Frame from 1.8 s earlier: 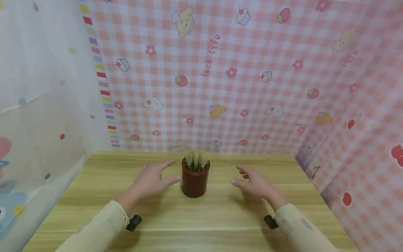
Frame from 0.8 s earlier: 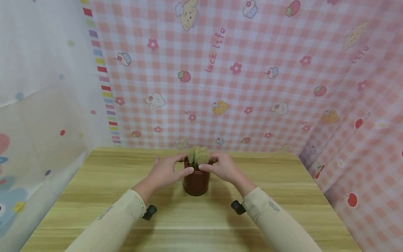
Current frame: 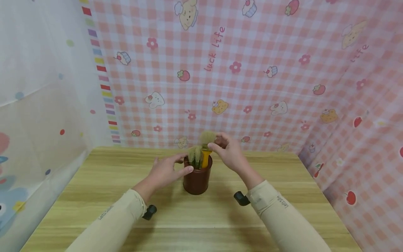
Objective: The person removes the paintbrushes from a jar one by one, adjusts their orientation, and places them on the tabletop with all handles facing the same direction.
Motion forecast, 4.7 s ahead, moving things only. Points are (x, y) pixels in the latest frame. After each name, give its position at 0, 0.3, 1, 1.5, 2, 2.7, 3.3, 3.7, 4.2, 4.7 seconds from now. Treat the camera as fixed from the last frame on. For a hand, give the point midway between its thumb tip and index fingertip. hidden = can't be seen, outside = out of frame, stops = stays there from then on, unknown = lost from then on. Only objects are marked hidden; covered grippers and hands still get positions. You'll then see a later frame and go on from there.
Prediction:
yellow-handled paintbrush: (205, 155) (215, 142) (231, 186) (223, 191) (221, 189) stops
right hand: (208, 141) (224, 122) (230, 164) (221, 171) (220, 170) (219, 170) (218, 152) (206, 148) (203, 149) (204, 144)

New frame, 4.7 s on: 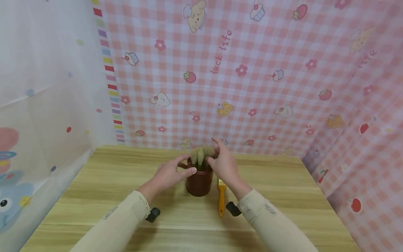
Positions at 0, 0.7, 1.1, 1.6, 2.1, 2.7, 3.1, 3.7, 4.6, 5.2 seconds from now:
yellow-handled paintbrush: (208, 155) (221, 148) (236, 167) (238, 193) (233, 193) stops
right hand: (208, 146) (229, 131) (241, 145) (236, 170) (231, 174) (230, 175) (230, 174) (229, 174) (216, 147) (200, 152)

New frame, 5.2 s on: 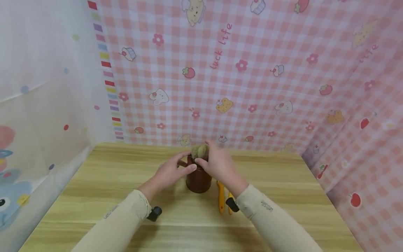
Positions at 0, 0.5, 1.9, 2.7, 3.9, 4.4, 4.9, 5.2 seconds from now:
yellow-handled paintbrush: (203, 155) (205, 157) (243, 191) stops
yellow-handled paintbrush: hidden hidden hidden hidden hidden (204, 159) (213, 150) (246, 144)
right hand: (200, 149) (204, 144) (239, 171) (239, 173) (203, 149) (196, 151) (206, 137) (243, 131)

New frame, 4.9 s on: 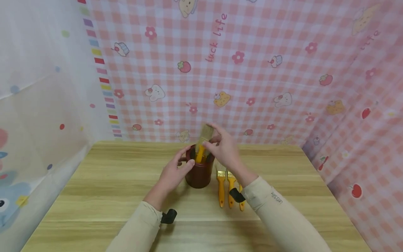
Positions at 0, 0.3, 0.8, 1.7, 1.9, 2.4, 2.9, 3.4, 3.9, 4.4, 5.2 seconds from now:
yellow-handled paintbrush: (202, 147) (229, 140) (258, 186) (251, 183) (251, 183) (250, 183) (249, 186) stops
yellow-handled paintbrush: hidden hidden hidden hidden hidden hidden hidden hidden (206, 153) (203, 154) (216, 142)
right hand: (203, 133) (241, 125) (253, 165) (247, 168) (247, 168) (247, 168) (251, 154) (214, 141) (203, 142) (199, 146) (225, 122)

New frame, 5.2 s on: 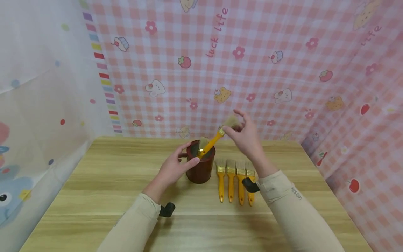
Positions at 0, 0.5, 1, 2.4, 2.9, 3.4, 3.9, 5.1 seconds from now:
yellow-handled paintbrush: (217, 138) (266, 153) (272, 167) (264, 178) (264, 178) (263, 179) (262, 179) (260, 183)
right hand: (226, 118) (267, 130) (268, 145) (260, 154) (259, 155) (259, 156) (257, 157) (255, 165)

